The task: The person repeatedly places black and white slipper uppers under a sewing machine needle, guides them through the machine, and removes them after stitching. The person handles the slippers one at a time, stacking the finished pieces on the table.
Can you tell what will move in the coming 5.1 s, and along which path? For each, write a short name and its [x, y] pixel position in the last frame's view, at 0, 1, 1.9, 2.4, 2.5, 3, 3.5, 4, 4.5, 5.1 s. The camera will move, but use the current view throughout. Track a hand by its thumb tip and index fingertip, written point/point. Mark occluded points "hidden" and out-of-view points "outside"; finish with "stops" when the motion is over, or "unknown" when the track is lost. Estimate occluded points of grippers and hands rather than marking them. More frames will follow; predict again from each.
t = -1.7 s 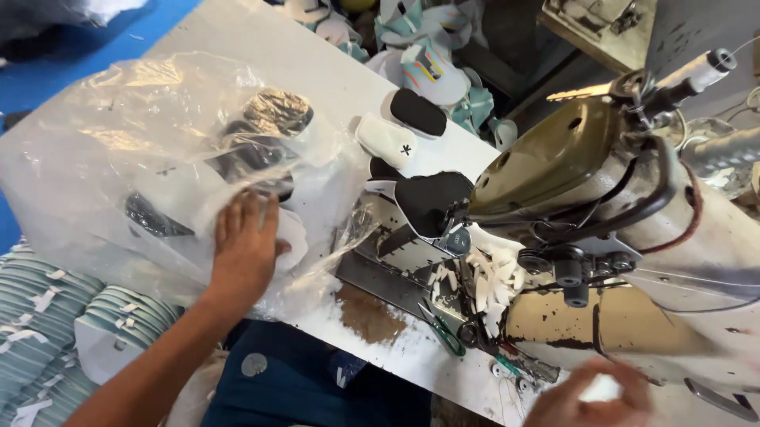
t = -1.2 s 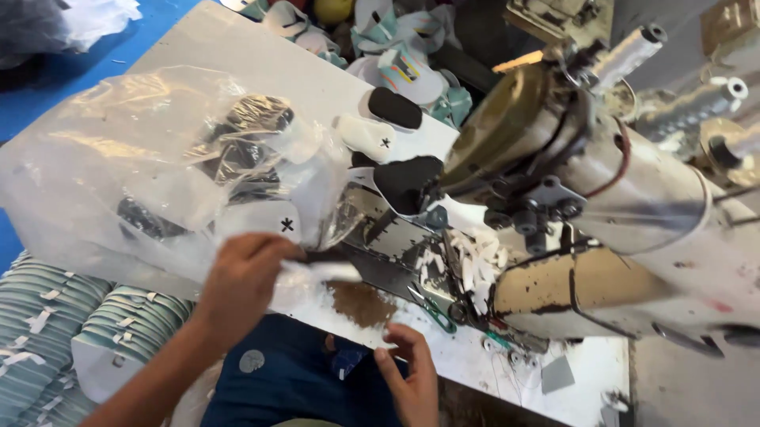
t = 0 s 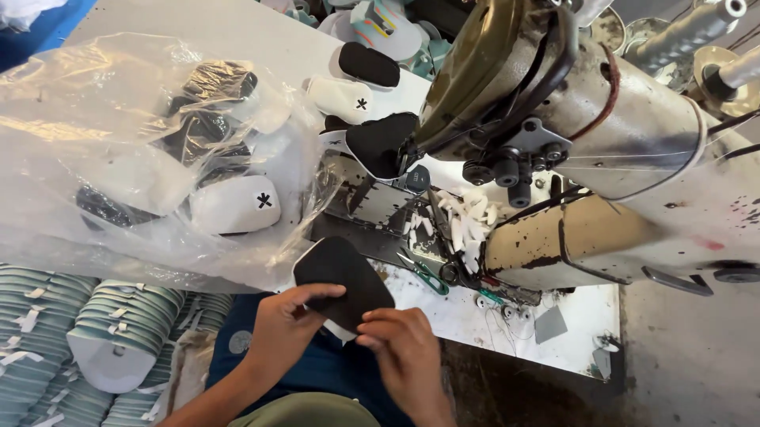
black and white slipper upper with star logo: [342, 286] [352, 292] [361, 185] [369, 161] [372, 156] [355, 147] [350, 160] [359, 177] [370, 132] [367, 138]
left hand: [326, 311]/[336, 288] [354, 335]/[371, 287] [354, 220]/[380, 172] [358, 194]/[396, 145] [360, 191]/[396, 140] [369, 189]/[359, 129] [339, 187]/[336, 161] [369, 231]/[368, 204] [374, 178]/[383, 152] [242, 214]/[215, 167]
right hand: [364, 337]/[367, 327] [375, 330]/[390, 289] [381, 228]/[405, 231] [386, 212]/[406, 224] [388, 208]/[409, 223] [396, 202]/[414, 218] [400, 194]/[415, 216] [390, 215]/[413, 223] [618, 274]/[641, 293] [493, 305]/[502, 299]

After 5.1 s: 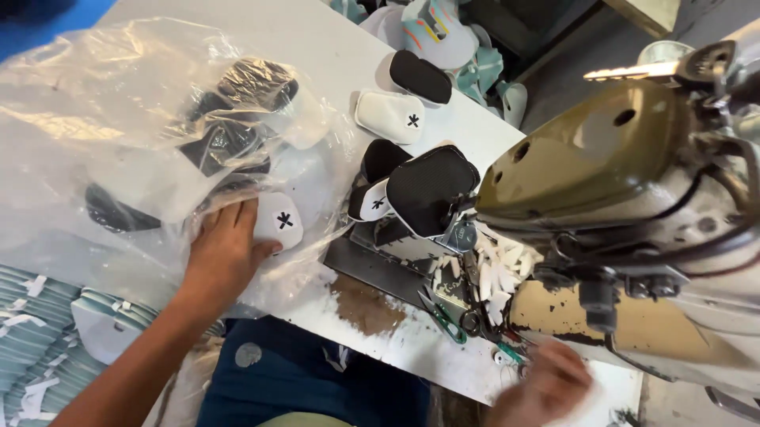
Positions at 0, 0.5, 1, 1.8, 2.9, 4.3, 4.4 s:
black and white slipper upper with star logo: [261, 223] [387, 333] [360, 346] [362, 356] [368, 355] [405, 293] [407, 272]
left hand: [276, 242]/[255, 192] [377, 394]/[389, 369] [351, 350]/[363, 314] [351, 393]/[372, 330] [347, 380]/[378, 366] [424, 332]/[431, 280] [430, 313]/[432, 256]
right hand: [522, 363]/[532, 360] [411, 340]/[399, 336] [384, 374]/[364, 366] [374, 394]/[399, 377] [376, 392]/[391, 382] [438, 294]/[441, 282] [443, 273]/[455, 269]

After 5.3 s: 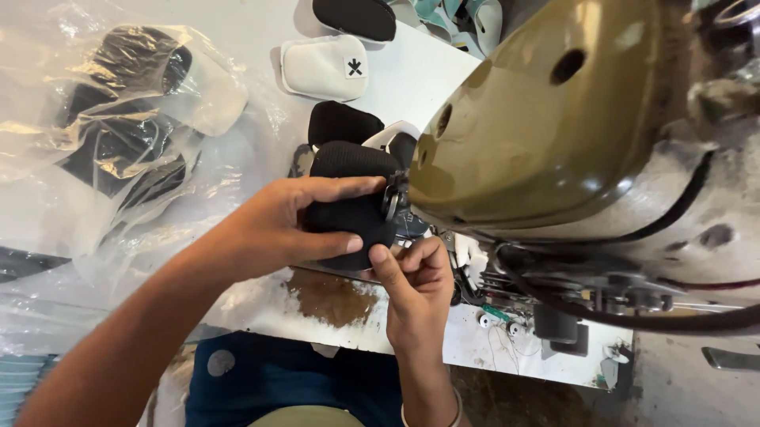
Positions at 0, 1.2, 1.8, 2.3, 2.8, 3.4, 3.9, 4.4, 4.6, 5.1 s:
black and white slipper upper with star logo: [351, 205] [334, 208] [342, 221] [353, 177] [364, 178] stops
black and white slipper upper with star logo: hidden hidden hidden hidden hidden [110, 166] [196, 237] [197, 227] [209, 236] [297, 349]
black and white slipper upper with star logo: hidden hidden hidden hidden hidden hidden [244, 230] [211, 254] stops
left hand: [354, 246]/[381, 185] [322, 239]/[319, 207] [356, 275]/[353, 237] [371, 228]/[374, 186] [229, 271]/[232, 234] [148, 198]/[139, 182] [232, 269]/[228, 246] [205, 242]/[187, 200] [220, 256]/[205, 183] [274, 345]/[270, 314]
right hand: [385, 253]/[408, 264] [401, 232]/[421, 259] [391, 244]/[417, 261] [697, 338]/[721, 361] [665, 355]/[704, 360] [498, 333]/[510, 330] [358, 386]/[365, 368] outside/[314, 401] outside/[314, 407] [339, 405]/[340, 363]

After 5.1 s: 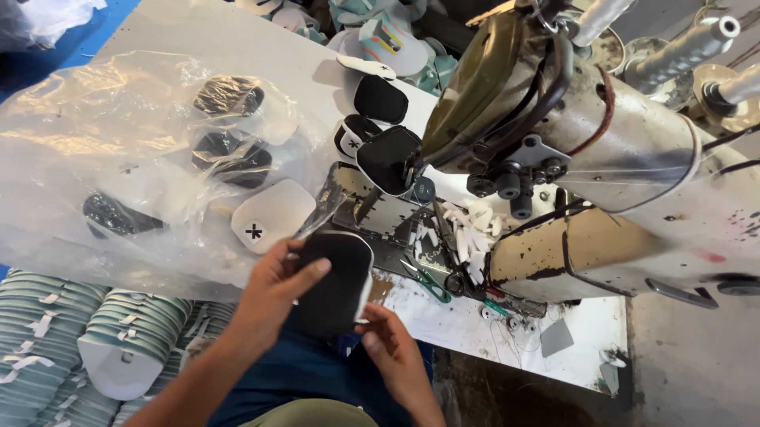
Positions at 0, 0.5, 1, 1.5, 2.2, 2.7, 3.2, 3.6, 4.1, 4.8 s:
black and white slipper upper with star logo: [331, 282] [348, 306] [344, 296] [355, 300] [371, 223] [367, 206] [367, 187] [374, 161] [351, 162] [348, 183]
left hand: [319, 263]/[315, 248] [336, 303]/[355, 277] [336, 315]/[353, 281] [358, 335]/[374, 290] [392, 266]/[383, 211] [378, 240]/[384, 190] [364, 219]/[384, 175] [365, 189]/[393, 150] [371, 207]/[368, 163] [345, 212]/[340, 189]
right hand: [360, 338]/[360, 312] [382, 319]/[365, 322] [367, 330]/[363, 320] [381, 321]/[384, 304] [401, 217]/[420, 225] [398, 224]/[418, 220] [390, 226]/[412, 231] [390, 207]/[415, 221] [399, 199]/[418, 216] [402, 200]/[423, 221]

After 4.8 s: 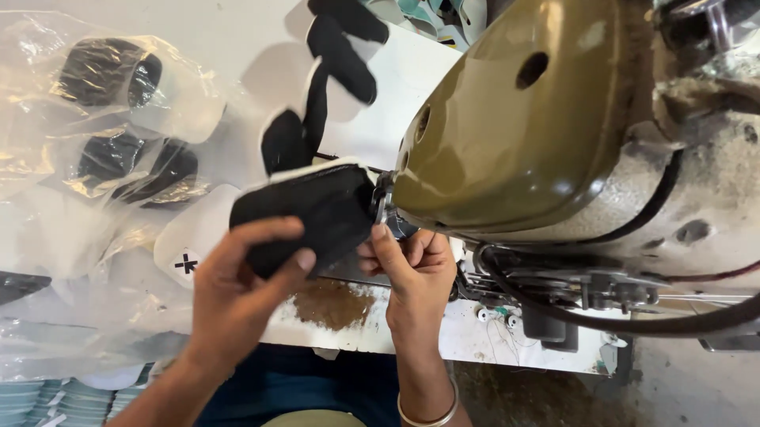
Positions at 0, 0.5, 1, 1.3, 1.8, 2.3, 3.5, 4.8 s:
black and white slipper upper with star logo: [304, 219] [325, 226] [338, 192] [338, 162] [344, 154] stops
black and white slipper upper with star logo: [197, 237] [197, 237] [197, 237] [197, 237] [197, 237] [259, 275] [317, 334] [321, 368]
left hand: [305, 263]/[294, 231] [345, 282]/[339, 259] [364, 250]/[358, 214] [358, 218]/[361, 178] [261, 282]/[247, 247] [219, 307]/[226, 278] [305, 364]/[314, 333] [338, 412]/[344, 367]
right hand: [385, 231]/[414, 256] [381, 242]/[408, 266] [396, 240]/[415, 259] [689, 309]/[748, 349] [665, 335]/[696, 344] [362, 316]/[368, 287] [354, 380]/[371, 346] [358, 401]/[370, 348]

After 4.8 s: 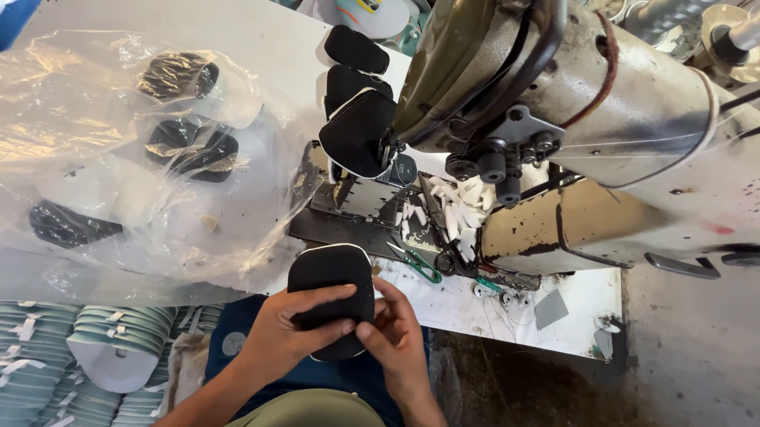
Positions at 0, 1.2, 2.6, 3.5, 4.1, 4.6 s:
black and white slipper upper with star logo: [331, 300] [339, 207] [324, 174] [341, 184] [365, 152] [373, 146]
left hand: [345, 329]/[351, 293] [349, 221]/[362, 176] [329, 176]/[322, 149] [359, 202]/[355, 167] [361, 164]/[364, 134] [164, 215]/[50, 170]
right hand: [362, 325]/[372, 286] [368, 215]/[390, 213] [376, 187]/[402, 198] [377, 212]/[397, 212] [604, 248]/[623, 260] [417, 282]/[423, 269]

